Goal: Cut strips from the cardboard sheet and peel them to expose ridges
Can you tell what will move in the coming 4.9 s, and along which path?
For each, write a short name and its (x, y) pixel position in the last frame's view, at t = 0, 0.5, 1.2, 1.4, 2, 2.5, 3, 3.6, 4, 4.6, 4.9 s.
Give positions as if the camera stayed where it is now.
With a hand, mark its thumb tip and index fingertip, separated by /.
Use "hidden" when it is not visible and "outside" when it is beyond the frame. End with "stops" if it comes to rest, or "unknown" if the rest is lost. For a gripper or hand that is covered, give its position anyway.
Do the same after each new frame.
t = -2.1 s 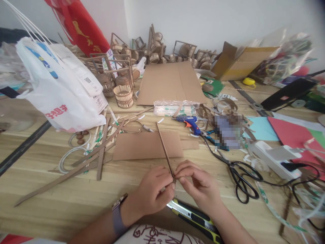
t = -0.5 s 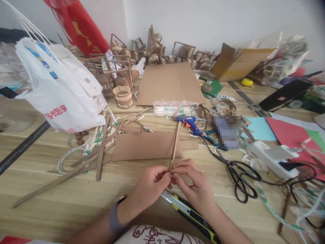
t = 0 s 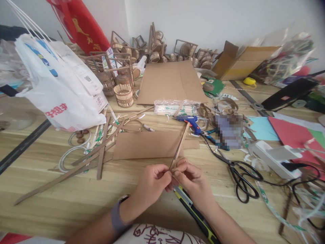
thin cardboard strip: (178, 150) (179, 150) (179, 151) (181, 149) (182, 148) (173, 149) (184, 160) (188, 149) (166, 143) (156, 142) (154, 139)
left hand: (172, 174)/(174, 183) (175, 176)/(175, 182) (174, 177)/(174, 185) (174, 177)/(175, 185) (169, 175)/(167, 186) (167, 176)/(160, 185) (166, 178)/(166, 193) (184, 177)/(180, 178) (176, 166)/(174, 169) (170, 157)/(166, 158) (170, 158)/(166, 159)
right hand: (174, 170)/(176, 180) (176, 169)/(179, 179) (175, 171)/(179, 181) (175, 170)/(178, 179) (174, 172)/(173, 180) (177, 172)/(179, 178) (180, 174)/(178, 156) (185, 158)/(181, 157) (176, 163)/(175, 159) (175, 175)/(170, 178) (174, 175)/(170, 177)

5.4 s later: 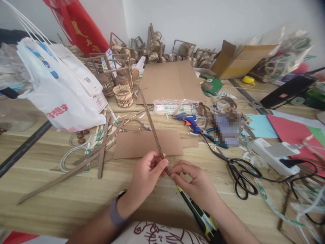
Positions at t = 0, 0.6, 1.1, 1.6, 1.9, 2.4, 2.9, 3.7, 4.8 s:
thin cardboard strip: (154, 131) (161, 132) (165, 138) (174, 146) (175, 146) (175, 147) (176, 148) (173, 146) (171, 146)
left hand: (168, 159)/(165, 160) (169, 163)/(169, 163) (171, 162)/(172, 167) (170, 166)/(170, 170) (170, 174)/(170, 178) (164, 175)/(166, 183) (167, 175)/(169, 183) (171, 172)/(171, 180) (171, 171)/(170, 183)
right hand: (172, 173)/(170, 179) (175, 177)/(174, 184) (176, 181)/(176, 185) (175, 177)/(175, 183) (175, 175)/(175, 180) (175, 175)/(175, 180) (179, 173)/(180, 180) (177, 168)/(175, 171) (176, 166)/(174, 171)

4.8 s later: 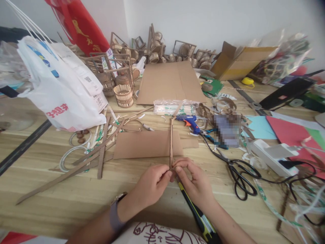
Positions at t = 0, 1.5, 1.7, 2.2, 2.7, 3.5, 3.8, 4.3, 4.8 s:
thin cardboard strip: (171, 146) (174, 149) (174, 151) (176, 150) (174, 151) (173, 153) (174, 153) (172, 155) (173, 155)
left hand: (171, 172)/(171, 184) (173, 171)/(172, 183) (174, 173)/(175, 185) (172, 169)/(172, 182) (177, 173)/(178, 182) (177, 170)/(177, 178) (174, 170)/(172, 181) (177, 172)/(177, 181) (174, 172)/(176, 181)

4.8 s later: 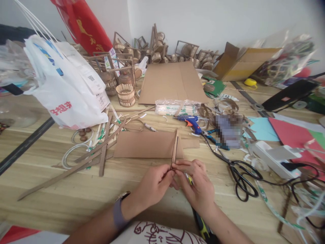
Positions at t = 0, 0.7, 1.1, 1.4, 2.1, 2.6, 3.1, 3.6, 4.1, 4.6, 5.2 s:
yellow and black utility knife: (198, 218) (198, 218) (198, 218) (198, 218) (198, 218) (198, 218) (198, 218) (198, 218) (198, 218) (206, 182) (187, 174)
left hand: (176, 171)/(177, 180) (174, 167)/(175, 178) (176, 174)/(177, 187) (175, 169)/(176, 179) (176, 172)/(176, 183) (174, 168)/(173, 180) (177, 172)/(178, 176) (175, 170)/(174, 178) (168, 160)/(171, 166) (168, 161)/(169, 170) (169, 165)/(165, 175)
right hand: (178, 169)/(176, 171) (175, 170)/(173, 169) (182, 167)/(181, 171) (177, 170)/(174, 170) (184, 165)/(181, 170) (176, 170)/(173, 170) (182, 165)/(181, 169) (177, 167)/(177, 166) (185, 172)/(188, 172) (197, 178)/(192, 172) (183, 173)/(176, 167)

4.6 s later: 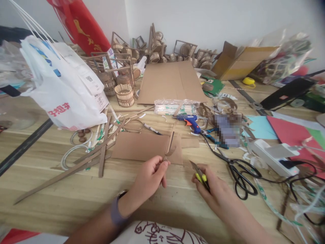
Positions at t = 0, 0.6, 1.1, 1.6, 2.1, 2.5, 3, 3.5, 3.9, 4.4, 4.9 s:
thin cardboard strip: (168, 152) (170, 152) (171, 153) (172, 153) (172, 154) (174, 154) (175, 152) (174, 153) (176, 151) (176, 151) (174, 153)
yellow and black utility knife: (205, 181) (185, 173) (185, 174) (182, 173) (180, 172) (186, 172) (187, 175) (182, 175) (186, 177) stops
left hand: (168, 161)/(168, 170) (169, 165)/(165, 175) (169, 166)/(166, 176) (170, 167)/(166, 178) (171, 168)/(168, 179) (173, 167)/(169, 179) (172, 168)/(174, 174) (171, 169)/(172, 177) (173, 169)/(174, 177) stops
right hand: (196, 177)/(192, 171) (182, 173)/(175, 166) (182, 175)/(174, 169) (183, 175)/(170, 165) (182, 176)/(169, 165) (181, 172)/(172, 164) (182, 175)/(173, 162) (182, 176)/(170, 164) (181, 173)/(171, 162) stops

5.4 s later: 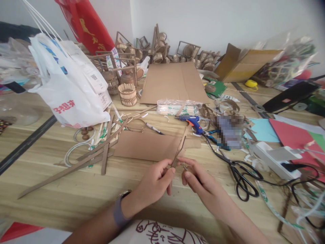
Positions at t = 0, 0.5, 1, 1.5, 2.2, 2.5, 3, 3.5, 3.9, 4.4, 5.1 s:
thin cardboard strip: (179, 150) (178, 148) (184, 153) (183, 152) (177, 158) (177, 157) (180, 154) (179, 158) (183, 155) (177, 159) (179, 156)
yellow and black utility knife: (192, 175) (197, 198) (201, 194) stops
left hand: (176, 168)/(178, 172) (171, 163)/(173, 174) (175, 166)/(177, 175) (175, 168)/(172, 180) (176, 173)/(172, 183) (176, 171)/(172, 183) (180, 173)/(177, 181) (178, 175)/(173, 186) (176, 170)/(175, 181) (177, 173)/(173, 186) (175, 169)/(173, 180)
right hand: (186, 171)/(177, 159) (180, 188)/(183, 188) (178, 170)/(179, 169) (181, 170)/(177, 169) (183, 169)/(182, 173) (181, 171)/(179, 174) (181, 172)/(178, 172) (186, 169)/(183, 172) (180, 173)/(178, 173) (185, 171)/(181, 172) (179, 173)/(176, 171)

